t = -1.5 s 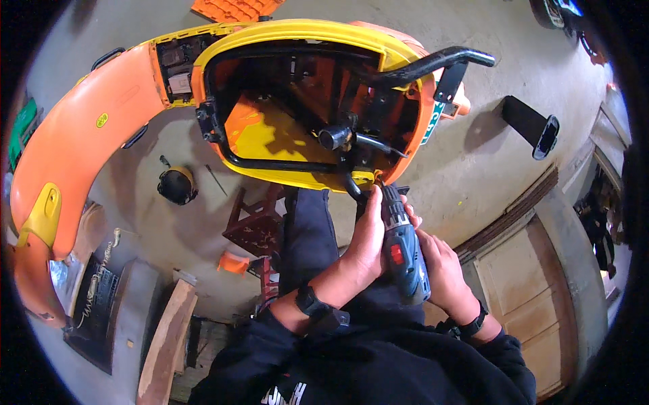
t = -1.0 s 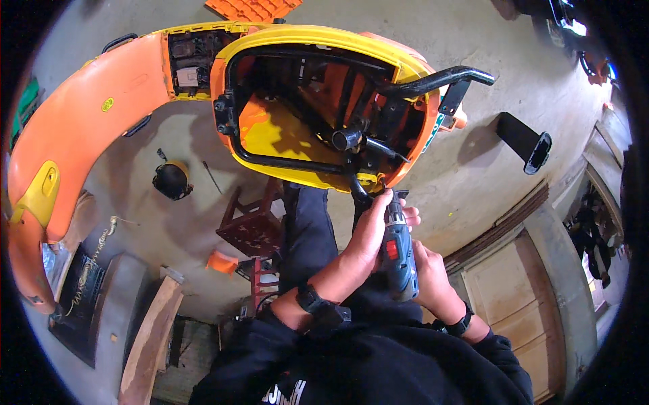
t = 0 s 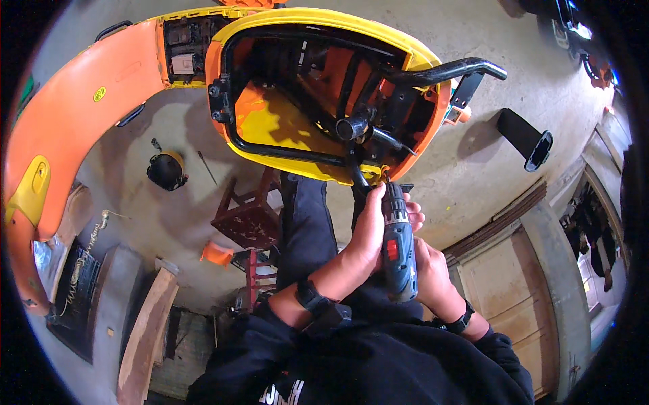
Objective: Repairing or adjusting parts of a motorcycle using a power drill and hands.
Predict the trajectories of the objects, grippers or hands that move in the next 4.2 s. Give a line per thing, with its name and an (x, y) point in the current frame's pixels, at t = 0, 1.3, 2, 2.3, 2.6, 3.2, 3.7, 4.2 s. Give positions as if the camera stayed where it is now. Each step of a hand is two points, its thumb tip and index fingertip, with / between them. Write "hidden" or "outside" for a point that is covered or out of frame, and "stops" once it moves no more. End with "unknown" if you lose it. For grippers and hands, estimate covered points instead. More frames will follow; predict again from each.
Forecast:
blue cordless power drill: (399, 248) (405, 245) (406, 243) (406, 243) (412, 242) (410, 241) (403, 241) (405, 244)
left hand: (377, 185)/(406, 197) (380, 181)/(405, 196) (375, 183)/(406, 194) (377, 180)/(404, 194) (379, 180)/(406, 194) (376, 181)/(404, 192) (374, 182)/(403, 195) (370, 180)/(364, 182)
right hand: (396, 269)/(406, 244) (403, 266)/(420, 231) (397, 269)/(407, 240) (393, 269)/(404, 243) (399, 263)/(419, 237) (397, 266)/(410, 239) (389, 268)/(398, 245) (391, 272)/(400, 246)

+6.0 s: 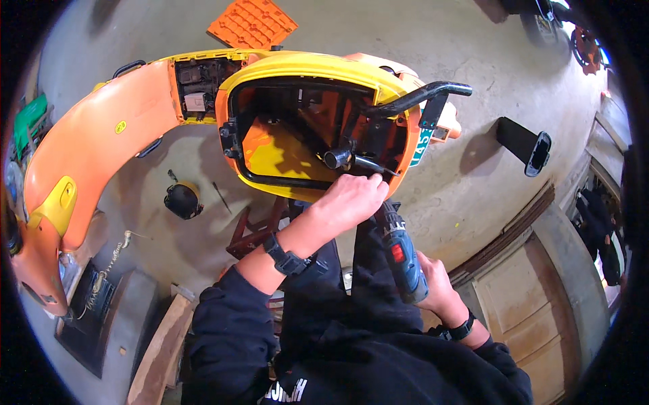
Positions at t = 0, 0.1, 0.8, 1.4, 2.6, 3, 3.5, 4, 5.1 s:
blue cordless power drill: (402, 255) (400, 256) (419, 269) (424, 267) (426, 262) (426, 262) (449, 236) (458, 188) (464, 176)
left hand: (375, 195)/(374, 191) (376, 195)/(376, 190) (370, 196)/(372, 193) (365, 195)/(366, 193) (368, 195)/(365, 192) (371, 205)/(367, 202) (378, 232)/(390, 237) (390, 134)/(393, 119) (390, 133)/(390, 123)
right hand: (401, 282)/(405, 262) (404, 283)/(407, 262) (415, 297)/(419, 269) (418, 295)/(424, 281) (419, 292)/(424, 282) (419, 291)/(424, 281) (438, 271)/(442, 261) (436, 230)/(437, 215) (442, 216)/(439, 197)

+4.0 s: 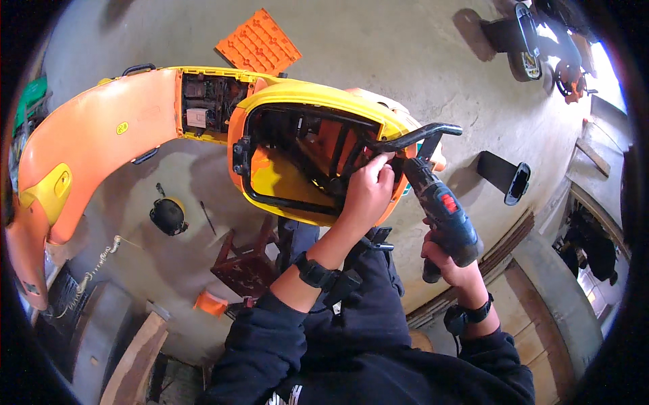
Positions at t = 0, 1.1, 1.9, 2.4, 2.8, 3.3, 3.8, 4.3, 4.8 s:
blue cordless power drill: (446, 213) (452, 201) (448, 206) (446, 210) (443, 212) (441, 212) (428, 225) (440, 252) (440, 252)
left hand: (389, 165)/(391, 152) (388, 164)/(387, 155) (393, 164)/(392, 159) (391, 164)/(393, 161) (387, 162)/(394, 162) (390, 162)/(392, 159) (386, 162)/(386, 160) (386, 155)/(385, 156) (381, 151)/(374, 152)
right hand: (427, 250)/(428, 237) (434, 236)/(430, 220) (429, 244)/(428, 225) (420, 247)/(423, 229) (419, 246)/(422, 226) (419, 247)/(420, 224) (417, 258)/(419, 246) (423, 280)/(426, 258) (424, 282)/(425, 259)

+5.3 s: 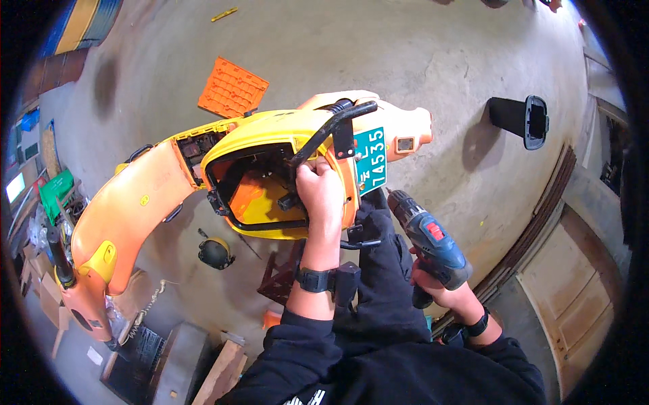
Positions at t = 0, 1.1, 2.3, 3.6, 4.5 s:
blue cordless power drill: (432, 240) (427, 247) (428, 250) (413, 253) (429, 259)
left hand: (318, 156)/(322, 161) (317, 152)/(325, 159) (286, 263)/(298, 258) (354, 234)/(359, 238) (339, 234)/(347, 239)
right hand: (415, 277)/(414, 252) (415, 283)/(412, 261) (420, 286)/(416, 262) (397, 292)/(398, 264) (412, 293)/(412, 271)

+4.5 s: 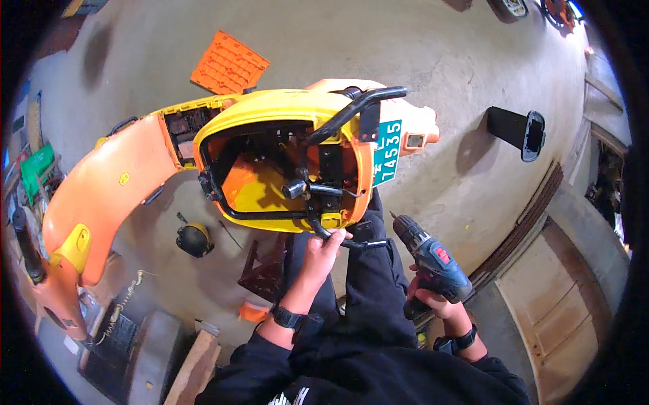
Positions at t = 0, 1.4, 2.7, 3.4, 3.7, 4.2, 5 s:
blue cordless power drill: (434, 261) (428, 263) (475, 240) (472, 238) (468, 240) (464, 232) (462, 190)
left hand: (341, 230)/(348, 235) (334, 219)/(342, 227) (358, 189)/(343, 197) (347, 197)/(339, 209) (351, 198)/(345, 209) (351, 198)/(345, 209) (414, 237)/(420, 235)
right hand: (416, 295)/(416, 272) (426, 292)/(425, 280) (474, 268)/(472, 259) (473, 264)/(467, 250) (470, 268)/(465, 256) (465, 261)/(461, 248) (464, 215)/(464, 211)

